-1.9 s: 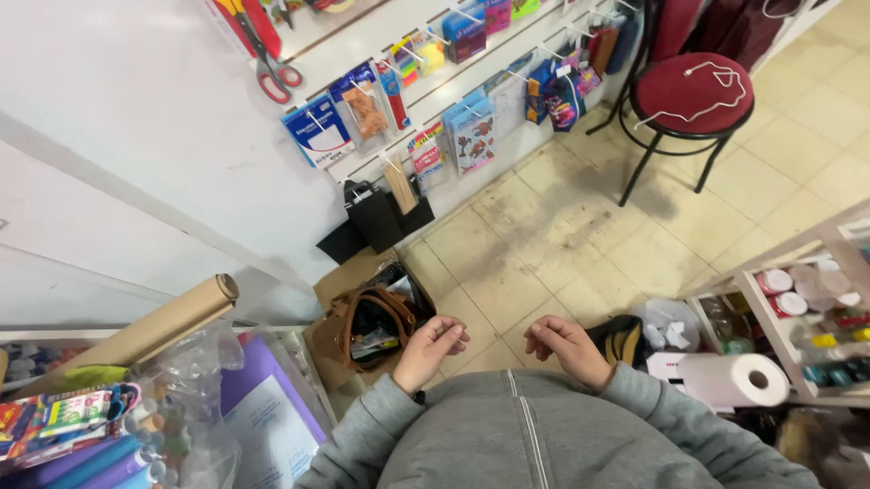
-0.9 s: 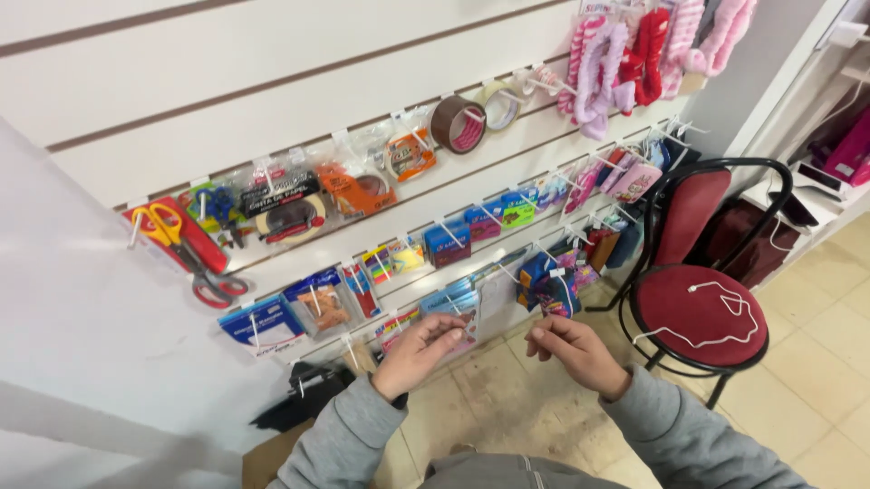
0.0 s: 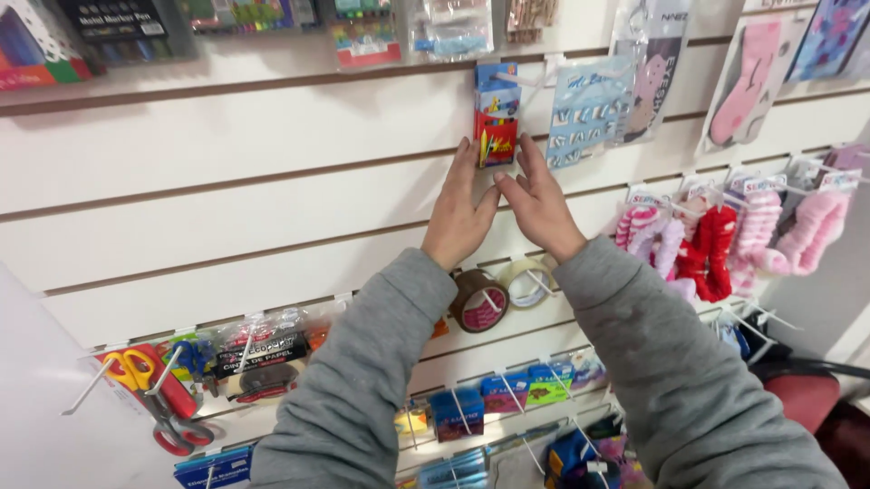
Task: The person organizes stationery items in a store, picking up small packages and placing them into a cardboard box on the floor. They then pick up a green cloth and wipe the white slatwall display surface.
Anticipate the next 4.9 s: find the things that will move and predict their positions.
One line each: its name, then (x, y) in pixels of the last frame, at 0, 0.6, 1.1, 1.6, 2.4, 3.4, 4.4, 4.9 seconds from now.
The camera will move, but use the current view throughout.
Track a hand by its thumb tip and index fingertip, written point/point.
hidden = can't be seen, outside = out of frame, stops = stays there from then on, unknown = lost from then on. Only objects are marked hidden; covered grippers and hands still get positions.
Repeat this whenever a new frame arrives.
red and blue crayon box: (498, 120) (507, 120) (513, 124) (525, 119) (382, 402) outside outside outside
left hand: (498, 190)/(478, 143) (503, 163)/(487, 128) (502, 170)/(487, 141) (513, 175)/(501, 147) (395, 454)/(378, 417) outside outside outside
right hand: (501, 177)/(524, 135) (519, 165)/(519, 135) (540, 171)/(522, 148) (551, 179)/(539, 148) (430, 451)/(412, 414) outside outside outside

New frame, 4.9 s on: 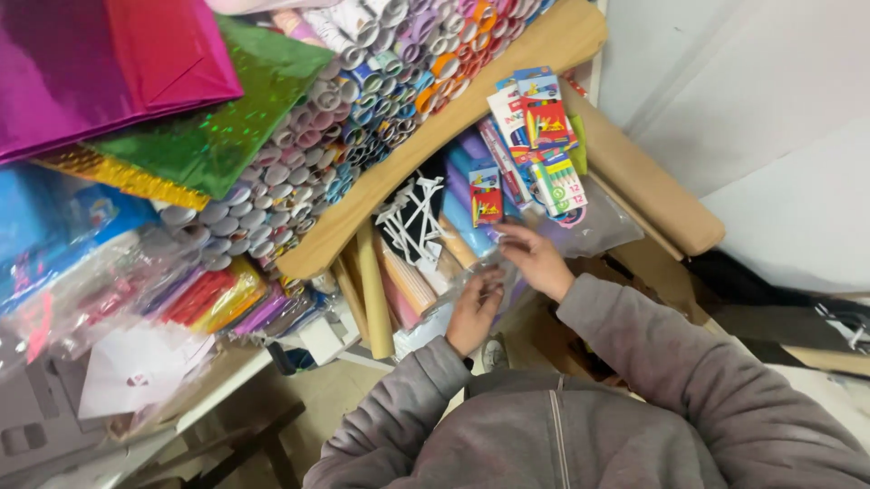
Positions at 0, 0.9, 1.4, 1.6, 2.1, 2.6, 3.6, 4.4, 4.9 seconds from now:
left hand: (499, 294)/(499, 271) outside outside outside unknown
right hand: (503, 249)/(495, 228) outside outside outside outside unknown

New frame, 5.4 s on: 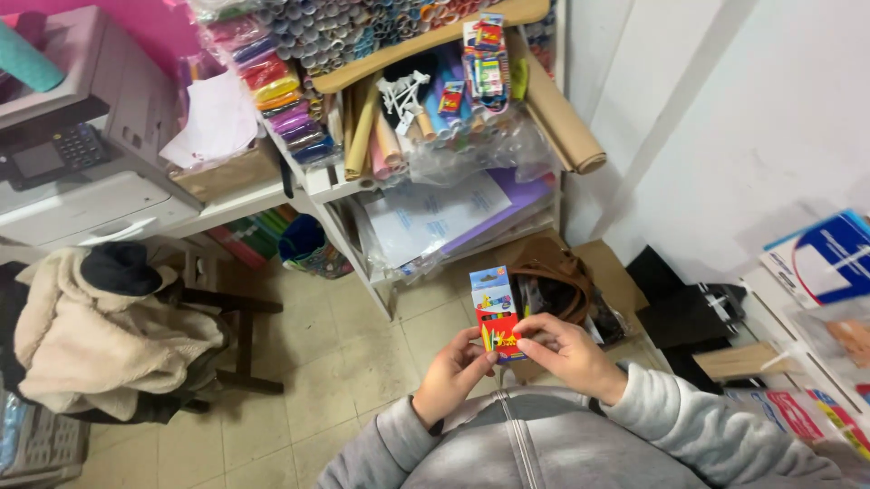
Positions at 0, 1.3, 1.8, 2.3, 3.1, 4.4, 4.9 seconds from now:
red and blue crayon box: (496, 315) (462, 108) (462, 100) stops
left hand: (492, 359)/(488, 330) (456, 147)/(460, 130) (466, 159)/(469, 139) (487, 161)/(489, 139) outside unknown
right hand: (526, 348)/(517, 332) (473, 137)/(469, 135) (482, 133)/(485, 124) (495, 164)/(491, 155) outside unknown

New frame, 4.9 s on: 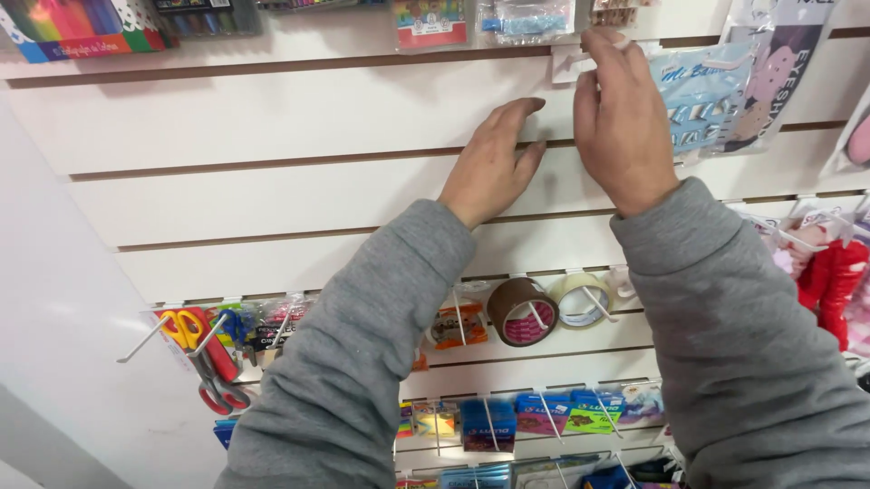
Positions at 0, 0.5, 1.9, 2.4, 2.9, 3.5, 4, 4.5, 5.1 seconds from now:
white slatwall peg hook: (578, 64) (559, 56) outside outside outside outside outside hidden hidden
left hand: (539, 148)/(535, 102) (558, 107)/(554, 70) outside outside outside outside outside outside outside
right hand: (580, 87)/(592, 30) (590, 31)/(583, 27) outside outside outside outside outside outside outside

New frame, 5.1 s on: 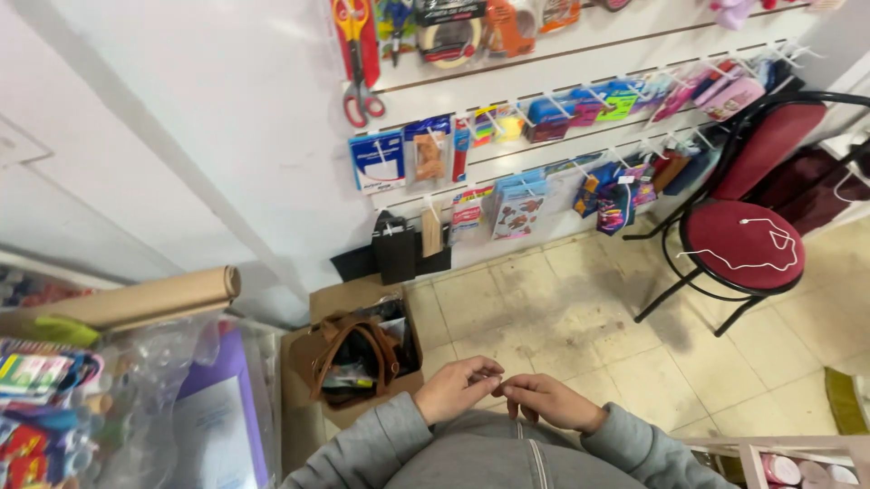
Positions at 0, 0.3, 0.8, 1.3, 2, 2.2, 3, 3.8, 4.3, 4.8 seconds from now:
left hand: (494, 381)/(499, 371) (520, 330)/(522, 325) (533, 179)/(536, 173) (653, 4)/outside outside outside outside outside outside outside
right hand: (508, 391)/(496, 397) (537, 347)/(523, 351) (578, 205)/(564, 200) (666, 26)/(650, 19) outside outside outside outside outside outside

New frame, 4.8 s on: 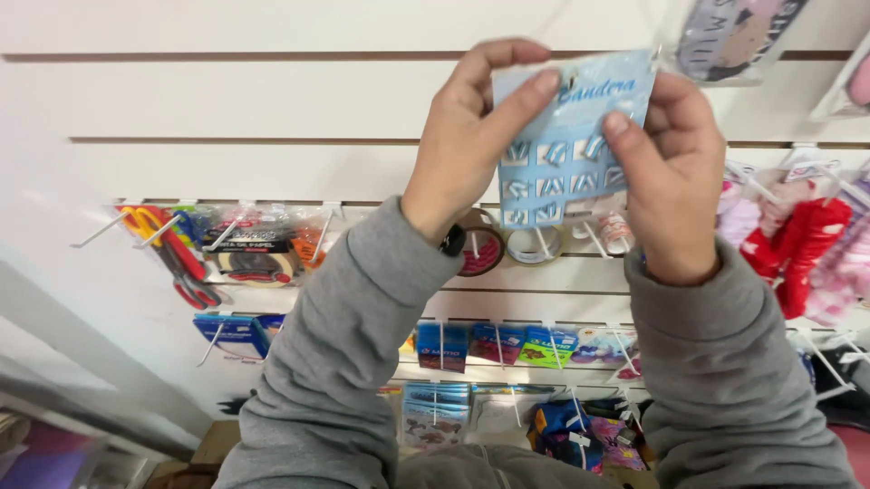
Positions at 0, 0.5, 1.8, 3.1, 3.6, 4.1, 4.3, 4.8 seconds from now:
light blue Mi Bandera ribbon packet: (571, 139) (350, 368) outside outside outside outside hidden hidden
left hand: (548, 85)/(542, 52) (339, 343)/(329, 307) outside outside outside outside outside outside
right hand: (614, 120)/(629, 87) (393, 341)/(390, 309) outside outside outside outside outside outside

